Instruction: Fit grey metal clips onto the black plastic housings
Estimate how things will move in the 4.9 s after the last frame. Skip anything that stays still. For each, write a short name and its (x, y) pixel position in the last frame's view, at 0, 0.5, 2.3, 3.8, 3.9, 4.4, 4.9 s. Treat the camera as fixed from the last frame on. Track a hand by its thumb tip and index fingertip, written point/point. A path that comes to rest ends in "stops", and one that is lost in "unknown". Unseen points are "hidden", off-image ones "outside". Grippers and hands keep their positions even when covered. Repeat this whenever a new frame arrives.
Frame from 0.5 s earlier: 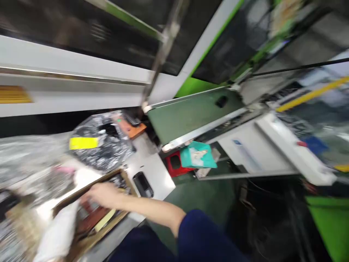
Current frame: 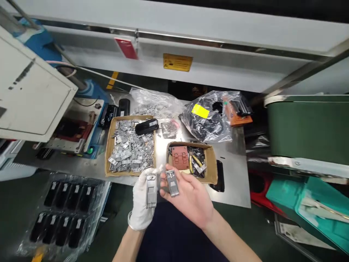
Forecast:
grey metal clip: (152, 191) (126, 199) hidden hidden hidden hidden hidden
grey metal clip: (172, 183) (139, 172) hidden hidden hidden hidden hidden
left hand: (148, 175)/(152, 172) (122, 178)/(130, 181) (139, 177)/(139, 171) (173, 133)/(171, 130) (173, 133)/(171, 130) (172, 127)/(170, 126) (183, 140)/(179, 150)
right hand: (178, 172)/(166, 167) (136, 170)/(133, 166) (164, 134)/(166, 131) (190, 178)/(186, 179) (193, 178)/(188, 180) (192, 171)/(186, 172) (199, 156)/(193, 152)

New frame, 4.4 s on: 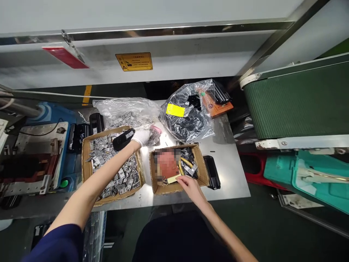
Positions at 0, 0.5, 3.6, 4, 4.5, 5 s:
left hand: (151, 134)/(149, 132) (153, 152)/(155, 163) unknown
right hand: (179, 179)/(174, 181) (176, 165)/(169, 163) (173, 156)/(170, 155) (174, 156)/(173, 158) (161, 162)/(161, 165) (163, 162)/(160, 165)

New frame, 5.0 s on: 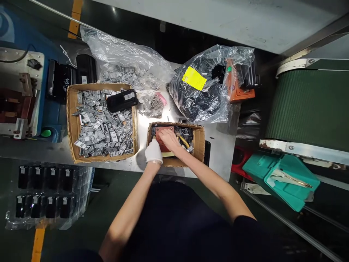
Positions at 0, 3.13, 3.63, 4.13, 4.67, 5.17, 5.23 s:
grey metal clip: hidden hidden hidden hidden (160, 115) (169, 159) (163, 150)
grey metal clip: hidden hidden hidden hidden (166, 136) (177, 184) (177, 175)

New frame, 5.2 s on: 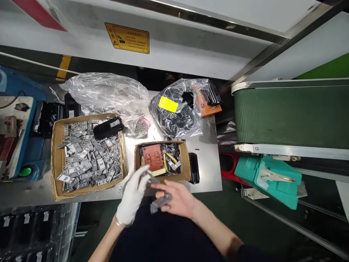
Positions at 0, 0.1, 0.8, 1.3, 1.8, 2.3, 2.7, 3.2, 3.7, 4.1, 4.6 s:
grey metal clip: (153, 178) (148, 170) hidden hidden (146, 160) (146, 160) hidden hidden hidden (148, 161) (77, 213)
grey metal clip: (160, 202) (160, 193) (161, 160) (165, 160) (161, 172) (158, 164) (156, 155) (158, 157) (157, 158) (157, 161) (114, 205)
left hand: (146, 174)/(148, 166) (144, 167)/(145, 160) (148, 155)/(149, 155) (147, 159)/(151, 153) unknown
right hand: (165, 187)/(156, 187) (168, 186)/(159, 180) (155, 156)/(155, 155) (164, 152)/(160, 152) (159, 163)/(157, 162) (158, 165)/(156, 160) (155, 155)/(152, 153) (157, 154)/(156, 155) (158, 155)/(158, 157) (159, 157)/(156, 155) (118, 189)/(115, 185)

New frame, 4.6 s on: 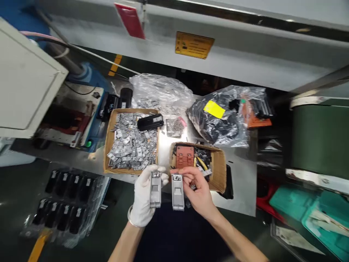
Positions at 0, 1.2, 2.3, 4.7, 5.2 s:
left hand: (163, 173)/(158, 168) (139, 154)/(139, 149) (156, 177)/(158, 173) (173, 134)/(172, 136) (164, 126)/(162, 130)
right hand: (179, 179)/(177, 174) (173, 130)/(170, 129) (177, 124)/(176, 126) (173, 131)/(171, 135) (169, 124)/(164, 124)

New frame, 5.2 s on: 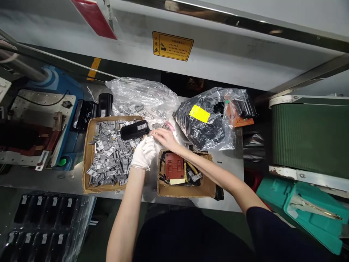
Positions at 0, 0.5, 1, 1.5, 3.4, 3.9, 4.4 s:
left hand: (148, 137)/(145, 142) (176, 164)/(174, 169) (168, 163)/(169, 167) (169, 161)/(169, 164) unknown
right hand: (153, 133)/(149, 133) (166, 131)/(161, 133) (182, 150)/(178, 147) (180, 162)/(177, 164) unknown

